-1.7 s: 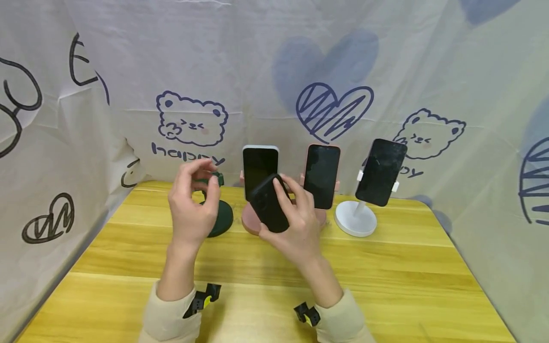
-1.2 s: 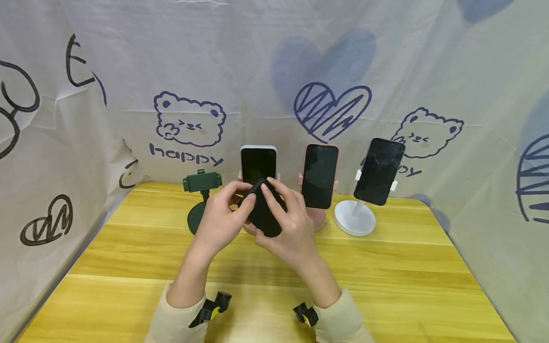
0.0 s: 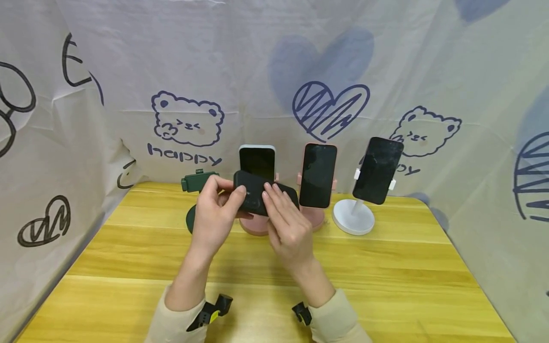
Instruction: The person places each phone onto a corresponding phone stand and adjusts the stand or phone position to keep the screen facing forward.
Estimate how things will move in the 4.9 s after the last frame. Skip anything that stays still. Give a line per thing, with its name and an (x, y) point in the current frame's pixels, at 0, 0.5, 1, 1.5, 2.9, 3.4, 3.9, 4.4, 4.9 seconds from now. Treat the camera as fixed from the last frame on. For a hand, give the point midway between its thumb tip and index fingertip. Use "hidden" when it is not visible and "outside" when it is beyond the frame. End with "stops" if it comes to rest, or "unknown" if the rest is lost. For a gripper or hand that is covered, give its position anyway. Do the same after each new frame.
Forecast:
black smartphone: (265, 194) (267, 192) (276, 191) (279, 191) (278, 196) (279, 197) (271, 196) (240, 165) (205, 144)
left hand: (241, 187) (243, 180) (261, 190) (260, 192) (194, 168) (187, 177) (186, 180) (182, 180) (181, 180)
right hand: (265, 199) (273, 196) (278, 196) (281, 194) (284, 198) (284, 199) (276, 196) (248, 169) (216, 147)

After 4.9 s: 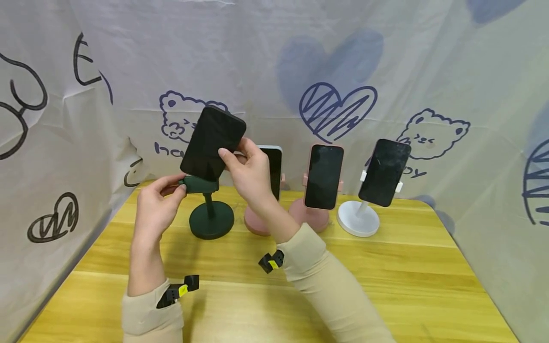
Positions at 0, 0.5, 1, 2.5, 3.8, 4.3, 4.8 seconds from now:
black smartphone: (213, 144) (207, 146) (204, 154) (205, 155) (198, 157) stops
right hand: (223, 147) (217, 148) (214, 156) (215, 162) (213, 154) (215, 141) (211, 144)

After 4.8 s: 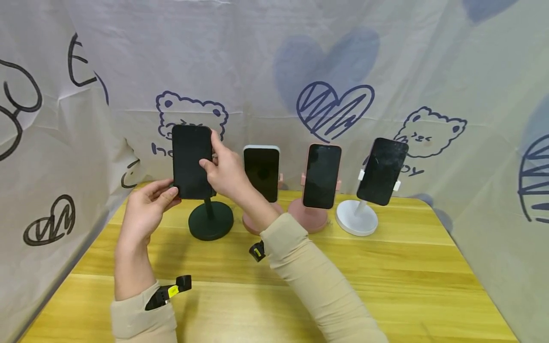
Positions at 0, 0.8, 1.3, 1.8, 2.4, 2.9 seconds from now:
black smartphone: (194, 162) (193, 165) (193, 168) (193, 174) (193, 182) hidden
right hand: (208, 145) (208, 149) (207, 152) (207, 158) (208, 165) unknown

